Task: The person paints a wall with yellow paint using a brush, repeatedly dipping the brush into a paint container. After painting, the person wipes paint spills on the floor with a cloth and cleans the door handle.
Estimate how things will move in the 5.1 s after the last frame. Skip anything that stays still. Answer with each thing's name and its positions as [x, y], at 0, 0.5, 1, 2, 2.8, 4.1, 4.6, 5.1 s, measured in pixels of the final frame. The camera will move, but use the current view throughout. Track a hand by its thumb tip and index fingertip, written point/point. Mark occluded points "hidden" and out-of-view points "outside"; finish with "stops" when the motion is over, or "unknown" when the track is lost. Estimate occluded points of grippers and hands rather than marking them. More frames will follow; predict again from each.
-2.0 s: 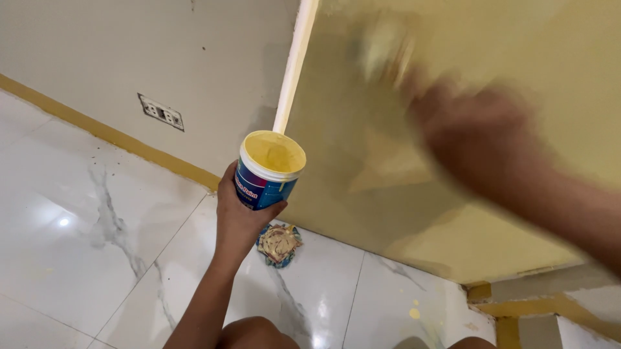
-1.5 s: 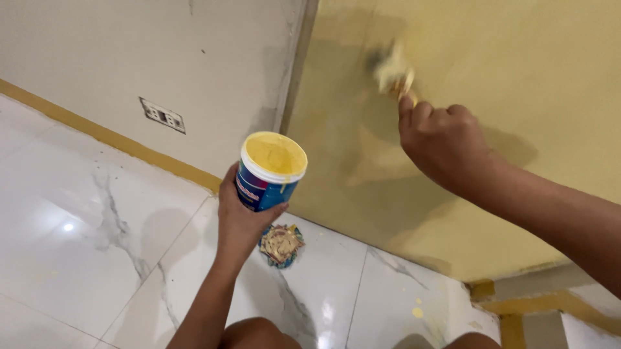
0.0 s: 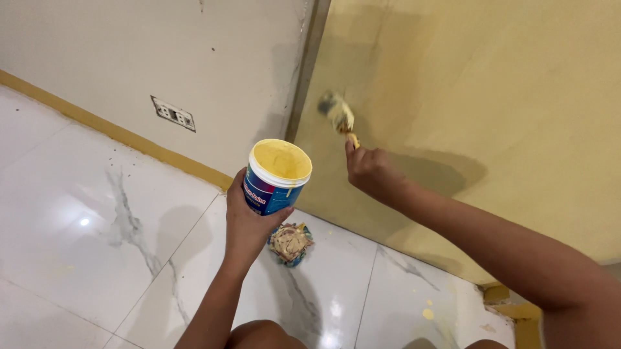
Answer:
blue tub of yellow paint: [276, 177] [283, 179] [280, 179] [289, 179] [295, 186] [389, 211] [438, 227] [453, 233]
paint-covered paintbrush: [343, 121] [432, 33] [410, 58] [421, 83] [464, 88] [476, 259] [473, 233] [466, 251]
left hand: [291, 209]/[245, 170] [296, 210]/[252, 169] [296, 210]/[249, 171] [304, 210]/[261, 169] [309, 218]/[268, 176] [377, 243]/[377, 178] [411, 253]/[436, 192] [422, 248]/[458, 202]
right hand: [365, 154]/[351, 138] [445, 101]/[442, 59] [429, 111]/[429, 76] [419, 140]/[425, 106] [450, 141]/[464, 111] [528, 290]/[524, 259] [496, 264]/[481, 236] [470, 260]/[471, 267]

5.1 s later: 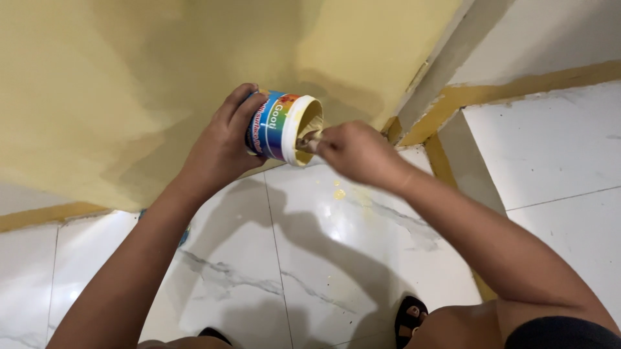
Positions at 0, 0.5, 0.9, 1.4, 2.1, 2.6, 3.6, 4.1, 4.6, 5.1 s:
blue tub of yellow paint: [283, 128] [275, 113] [289, 115] [255, 133] [246, 136] [244, 141] [247, 152] [241, 150] [241, 162] [235, 165]
paint-covered paintbrush: [310, 140] [330, 97] [354, 2] [325, 30] [385, 3] [323, 120] [413, 47] [396, 108] [387, 76] [379, 82]
left hand: [269, 156]/[264, 95] [280, 158]/[247, 90] [293, 155]/[266, 102] [260, 170]/[233, 122] [252, 172]/[225, 125] [252, 174]/[222, 131] [254, 188]/[227, 140] [250, 187]/[223, 138] [245, 199]/[222, 150] [240, 202]/[216, 151]
right hand: [314, 146]/[322, 152] [383, 95]/[377, 112] [402, 27]/[398, 27] [346, 87]/[335, 57] [373, 15]/[380, 45] [331, 153]/[328, 134] [403, 95]/[413, 72] [391, 140]/[401, 126] [386, 112]/[390, 100] [379, 114]/[383, 100]

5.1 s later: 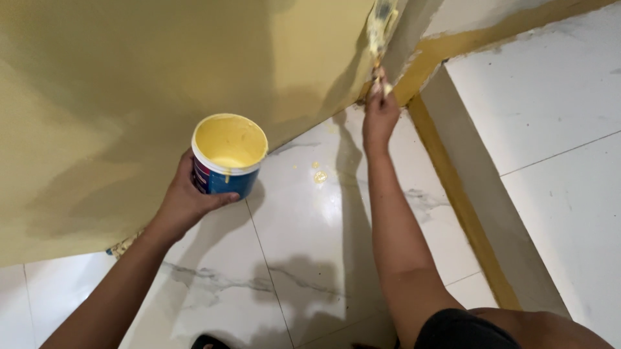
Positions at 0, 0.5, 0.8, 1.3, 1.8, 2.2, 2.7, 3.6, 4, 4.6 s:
blue tub of yellow paint: [228, 158] [241, 177] [267, 209] [257, 205] [259, 201] [254, 200] [253, 198] [216, 228] [181, 216] [172, 214]
paint-covered paintbrush: [377, 50] [341, 153] [333, 154] [343, 161] [336, 173] [329, 166] [334, 161] [231, 153] [225, 75] [203, 127]
left hand: [237, 199]/[204, 144] [242, 213]/[218, 163] [264, 238]/[252, 196] [255, 235]/[241, 194] [256, 232]/[245, 190] [253, 231]/[241, 189] [252, 229]/[239, 188] [219, 260]/[199, 219] [191, 244]/[161, 210] [185, 240]/[152, 211]
right hand: [379, 87]/[383, 71] [350, 158]/[353, 154] [349, 156]/[346, 155] [355, 159]/[360, 160] [348, 168]/[349, 167] [347, 169]/[343, 165] [352, 164]/[348, 163] [256, 189]/[239, 167] [252, 138]/[244, 117] [239, 178]/[219, 154]

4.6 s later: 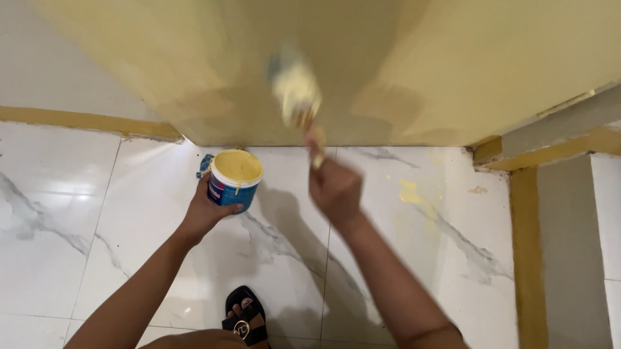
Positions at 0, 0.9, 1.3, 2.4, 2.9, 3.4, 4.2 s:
blue tub of yellow paint: [234, 180] [240, 178] [239, 180] [240, 165] [261, 172] [236, 152] [185, 185]
paint-covered paintbrush: [302, 107] [433, 17] [348, 132] [285, 180] [294, 181] [296, 149] [283, 158]
left hand: [242, 208]/[215, 173] [246, 206]/[222, 165] [245, 208]/[220, 165] [238, 196]/[218, 141] [250, 205]/[251, 153] [249, 192]/[208, 135] [205, 214]/[164, 184]
right hand: [318, 163]/[312, 136] [424, 67]/[447, 21] [351, 169]/[352, 147] [325, 198]/[305, 183] [302, 191]/[295, 184] [343, 148]/[332, 152] [302, 188]/[288, 167]

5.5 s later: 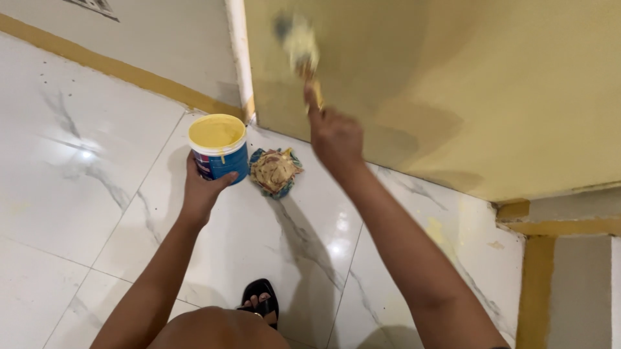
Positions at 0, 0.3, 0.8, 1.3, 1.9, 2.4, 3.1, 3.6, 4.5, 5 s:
blue tub of yellow paint: [219, 149] [220, 151] [218, 152] [222, 154] [227, 156] [230, 159] [232, 163] [234, 162] [257, 161] [279, 159]
paint-covered paintbrush: [305, 62] [319, 16] [298, 99] [277, 73] [290, 119] [300, 67] [320, 99] [321, 135] [346, 156] [431, 79]
left hand: [236, 176]/[204, 146] [236, 176]/[205, 147] [235, 177]/[201, 150] [237, 181]/[204, 151] [241, 185]/[205, 151] [242, 187]/[208, 153] [244, 191]/[211, 157] [245, 192]/[212, 157] [265, 191]/[237, 152] [284, 189]/[257, 147]
right hand: [319, 113]/[311, 84] [335, 66]/[337, 57] [312, 126]/[300, 100] [300, 116]/[284, 88] [300, 149]/[298, 132] [314, 115]/[314, 88] [331, 127]/[332, 116] [325, 163]/[325, 146] [348, 176]/[348, 161] [421, 139]/[426, 110]

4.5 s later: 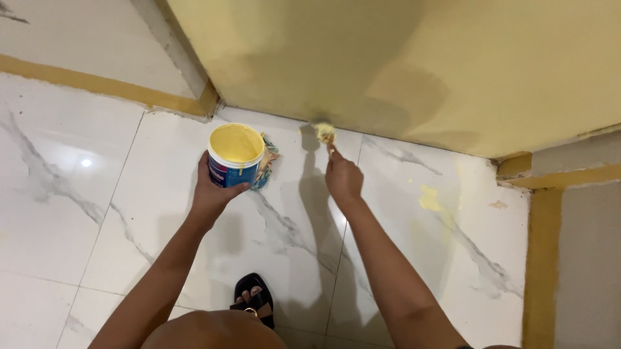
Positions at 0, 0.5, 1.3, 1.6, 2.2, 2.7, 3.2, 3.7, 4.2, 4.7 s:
blue tub of yellow paint: [235, 157] [258, 152] [272, 152] [273, 151] [282, 149] [293, 147] [308, 145] [333, 162] [343, 172] [343, 179]
paint-covered paintbrush: [327, 139] [402, 49] [522, 40] [382, 118] [594, 56] [399, 152] [421, 126] [355, 167] [363, 166] [380, 190]
left hand: [248, 188]/[213, 151] [268, 182]/[233, 142] [281, 182]/[252, 140] [283, 181]/[254, 141] [290, 180]/[262, 139] [299, 180]/[271, 137] [309, 176]/[281, 116] [322, 198]/[318, 130] [323, 202]/[327, 138] [319, 201]/[343, 161]
right hand: [331, 159]/[329, 144] [399, 114]/[401, 84] [494, 100]/[516, 54] [387, 158]/[387, 138] [540, 119]/[574, 76] [408, 171]/[407, 167] [454, 165]/[449, 141] [387, 190]/[359, 170] [398, 201]/[372, 169] [379, 202]/[379, 204]

